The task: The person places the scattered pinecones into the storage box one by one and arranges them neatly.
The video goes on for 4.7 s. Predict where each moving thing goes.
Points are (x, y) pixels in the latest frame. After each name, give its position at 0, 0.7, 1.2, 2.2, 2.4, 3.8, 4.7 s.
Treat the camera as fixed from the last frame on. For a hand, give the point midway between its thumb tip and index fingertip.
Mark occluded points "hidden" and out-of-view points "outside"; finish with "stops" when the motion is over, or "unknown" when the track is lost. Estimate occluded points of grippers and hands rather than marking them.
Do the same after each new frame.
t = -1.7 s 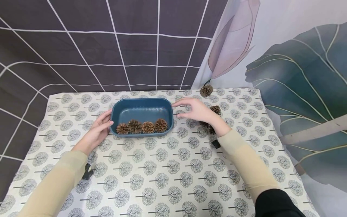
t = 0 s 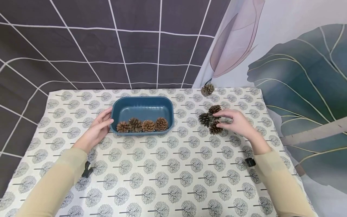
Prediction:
brown pinecone: (215, 128) (215, 127) (218, 126) (220, 126) (220, 125) (178, 112) (146, 106)
right hand: (218, 120) (219, 126) (222, 126) (224, 125) (224, 123) (181, 111) (148, 106)

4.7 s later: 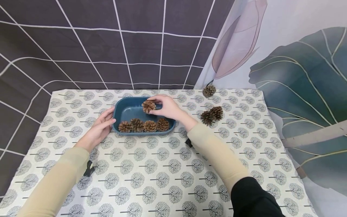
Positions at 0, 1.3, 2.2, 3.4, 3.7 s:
brown pinecone: (149, 107) (128, 111) (126, 114) stops
right hand: (150, 106) (129, 111) (127, 112) (152, 96) (167, 92)

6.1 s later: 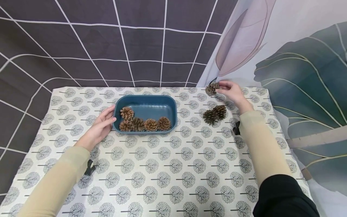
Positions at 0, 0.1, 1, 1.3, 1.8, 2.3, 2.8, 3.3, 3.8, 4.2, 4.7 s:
dark pinecone with pale tips: (212, 89) (212, 89) (211, 89) (212, 89) (208, 87) (197, 87) (178, 93) (161, 100) (148, 104) (144, 108) (143, 109)
right hand: (220, 85) (220, 85) (219, 87) (218, 87) (215, 85) (202, 85) (182, 91) (164, 98) (150, 103) (145, 106) (142, 108)

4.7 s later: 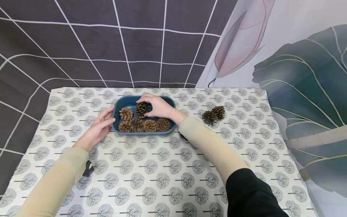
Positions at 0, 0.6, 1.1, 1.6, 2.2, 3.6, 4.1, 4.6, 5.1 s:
right hand: (142, 108) (138, 111) (137, 112) (143, 106) (166, 101) (212, 111) (215, 114) (215, 117) (213, 117)

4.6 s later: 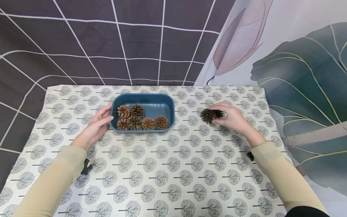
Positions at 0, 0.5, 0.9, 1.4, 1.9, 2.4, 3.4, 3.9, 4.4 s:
gray-brown open pinecone: (208, 116) (207, 116) (206, 115) (206, 113) (204, 110) (194, 106) (167, 103) (156, 106) (154, 108)
right hand: (214, 115) (212, 115) (211, 116) (212, 113) (209, 110) (199, 105) (170, 102) (160, 104) (154, 106)

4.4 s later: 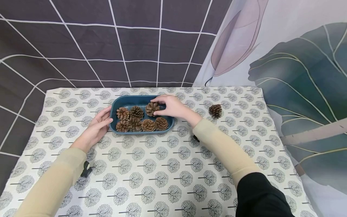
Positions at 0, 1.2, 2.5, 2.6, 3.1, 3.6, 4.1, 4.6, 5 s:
right hand: (153, 107) (150, 111) (168, 102) (171, 101) (188, 100) (205, 99) (218, 101) (224, 106) (225, 110)

